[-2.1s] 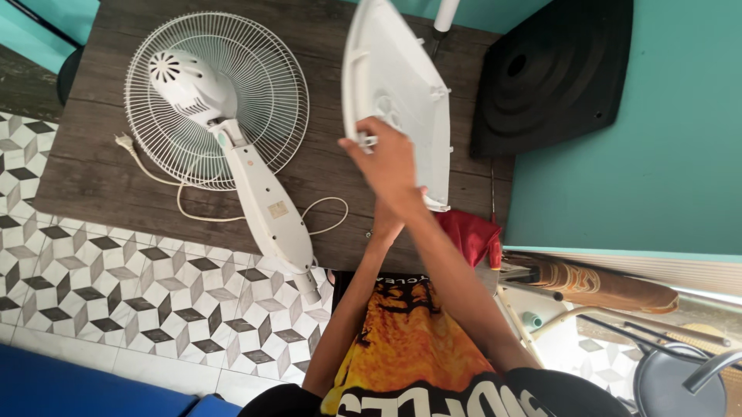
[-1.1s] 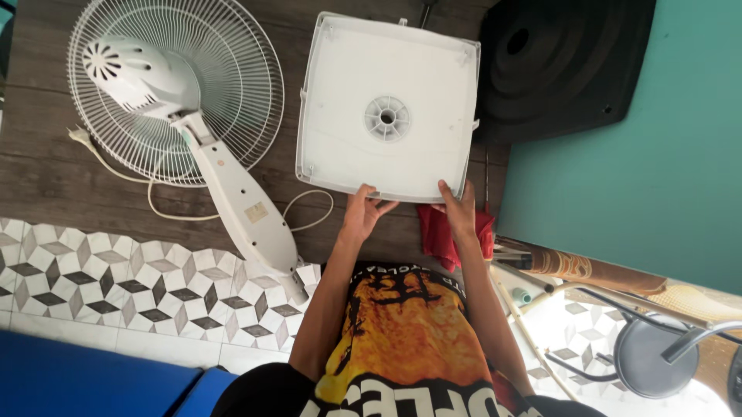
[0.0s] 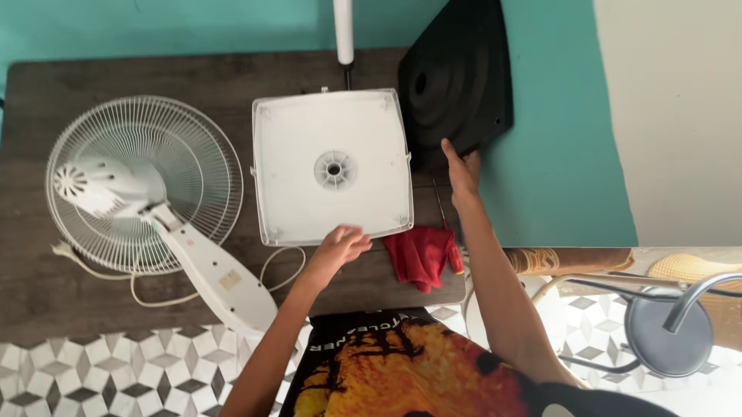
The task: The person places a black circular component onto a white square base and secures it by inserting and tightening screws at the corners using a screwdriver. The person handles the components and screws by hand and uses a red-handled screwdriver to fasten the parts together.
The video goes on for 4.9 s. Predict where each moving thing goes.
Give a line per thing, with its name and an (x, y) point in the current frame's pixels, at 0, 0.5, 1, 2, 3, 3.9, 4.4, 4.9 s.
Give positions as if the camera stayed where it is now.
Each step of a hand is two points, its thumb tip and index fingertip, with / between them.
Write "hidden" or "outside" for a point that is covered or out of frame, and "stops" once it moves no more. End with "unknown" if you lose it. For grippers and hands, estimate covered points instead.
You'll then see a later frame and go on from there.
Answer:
black plate with circular ridges: (452, 83) (493, 59) outside (388, 172) (342, 207) (317, 188) (332, 176) (334, 197)
left hand: (358, 232)/(361, 232) (435, 152)/(422, 134) (403, 159)/(392, 137) (270, 175)/(290, 180) (279, 236)/(291, 234) (232, 191)/(275, 172) (310, 235)/(310, 226) (277, 239)/(276, 241)
right hand: (443, 140)/(457, 133) (496, 105)/(509, 104) (515, 49)/(521, 51) (479, 153)/(483, 133) (398, 146)/(409, 124) (396, 206)/(374, 196) (409, 194)/(397, 204) (400, 196)/(409, 181)

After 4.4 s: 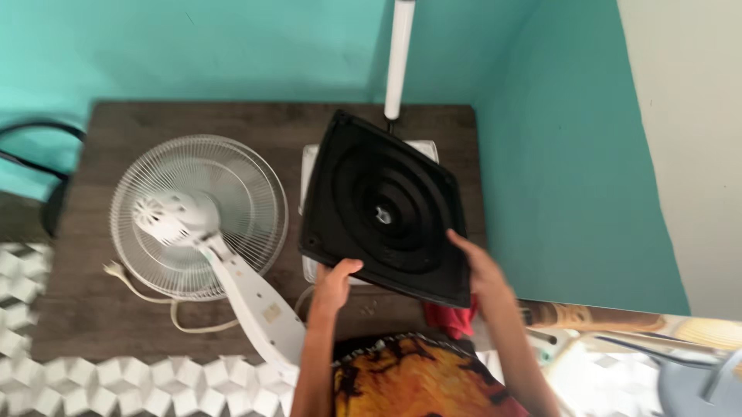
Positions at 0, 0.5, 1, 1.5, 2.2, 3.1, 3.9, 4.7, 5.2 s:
white square fan base: (371, 212) (371, 212) (371, 212) (371, 212) (371, 212) (381, 222) (384, 230) (376, 223) (376, 222)
black plate with circular ridges: (386, 208) (384, 232) (389, 215) (382, 214) (384, 213) (380, 224) (383, 231) (376, 223) (376, 221)
left hand: (353, 262)/(353, 253) (320, 262)/(315, 264) (322, 246)/(322, 259) (319, 241)/(314, 256) (321, 238)/(315, 250) (316, 245)/(310, 237) (322, 254)/(311, 239) (315, 243)/(302, 233) (318, 237)/(306, 225)
right hand: (450, 234)/(434, 242) (440, 235)/(447, 223) (437, 222)/(448, 211) (436, 218)/(443, 216) (456, 218)/(456, 216) (492, 220)/(491, 212) (443, 259)/(452, 263) (444, 239)/(450, 242) (441, 270)/(450, 266)

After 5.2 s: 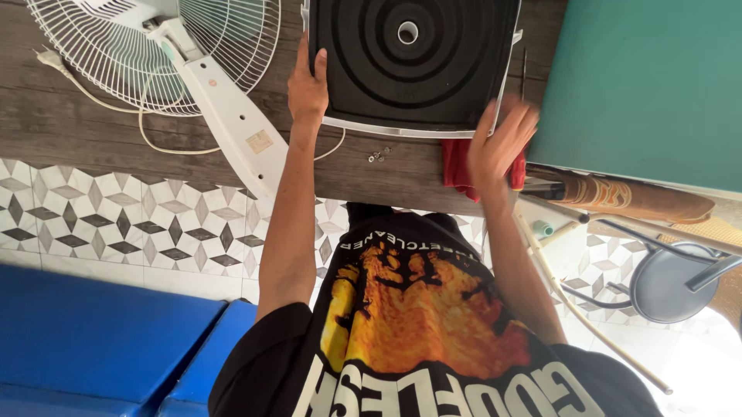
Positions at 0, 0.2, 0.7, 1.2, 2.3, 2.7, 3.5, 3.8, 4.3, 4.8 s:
small metal screw: (386, 149) (386, 149) (392, 148) (411, 160) (467, 130) (474, 139) (488, 110) stops
left hand: (324, 48)/(307, 27) (320, 52)/(301, 36) (308, 73)/(279, 56) (397, 169)/(397, 157) (458, 133)/(460, 136) (470, 140)/(466, 137) (432, 136)/(458, 113) (426, 135)/(456, 114) (448, 137)/(464, 108) (466, 119)/(474, 103)
right hand: (488, 111)/(502, 105) (398, 177)/(402, 165) (390, 154)/(393, 147) (410, 163)/(414, 158) (468, 137)/(475, 124) (472, 149)/(476, 143) (480, 119)/(488, 111) stops

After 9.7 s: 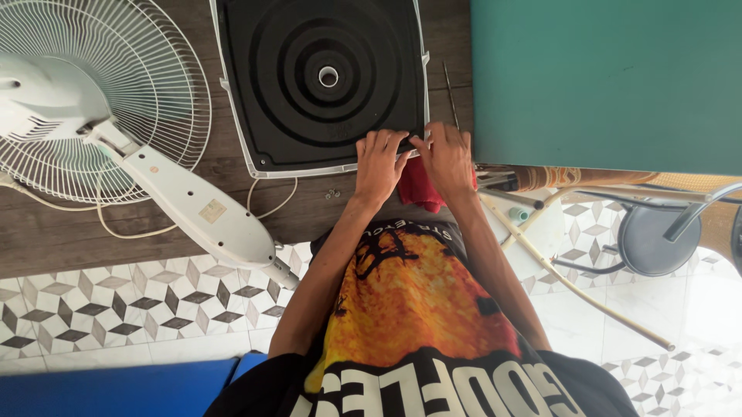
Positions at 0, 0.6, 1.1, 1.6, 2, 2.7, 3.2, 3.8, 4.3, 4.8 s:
small metal screw: (414, 140) hidden hidden hidden hidden hidden hidden (385, 62) stops
small metal screw: hidden hidden hidden (331, 188) (332, 187) (361, 184) (379, 89) outside outside outside
left hand: (409, 155)/(405, 133) (340, 181)/(343, 169) (341, 194)/(337, 179) (335, 194)/(332, 186) (337, 193)/(333, 185) (364, 186)/(356, 183) (377, 89)/(374, 97) outside outside outside
right hand: (415, 139)/(426, 132) (418, 134)/(425, 134) (430, 140)/(426, 140) (403, 134)/(416, 134) (407, 131)/(409, 132) (412, 128)/(420, 128) (381, 90)/(388, 81) outside outside outside

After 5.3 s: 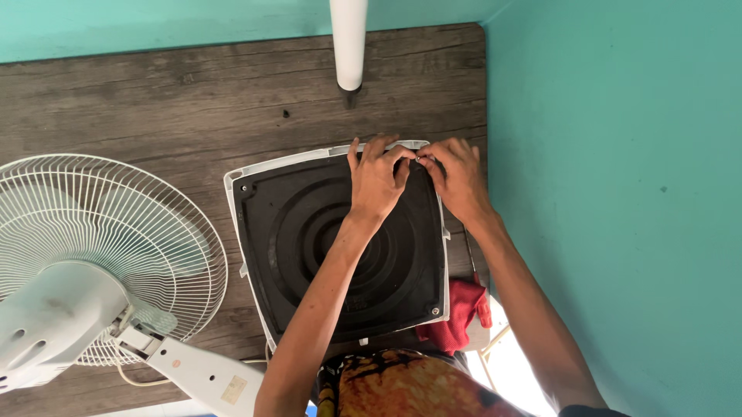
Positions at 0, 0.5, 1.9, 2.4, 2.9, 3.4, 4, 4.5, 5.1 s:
left hand: (406, 164)/(410, 157) (404, 162)/(410, 153) (403, 157)/(408, 146) stops
right hand: (423, 161)/(422, 154) (426, 163)/(425, 159) (420, 161)/(423, 157) (424, 149)/(432, 150) (415, 145)/(429, 153) (423, 163)/(434, 153) (431, 159)/(435, 158) (427, 153)/(432, 146) (416, 150)/(431, 151)

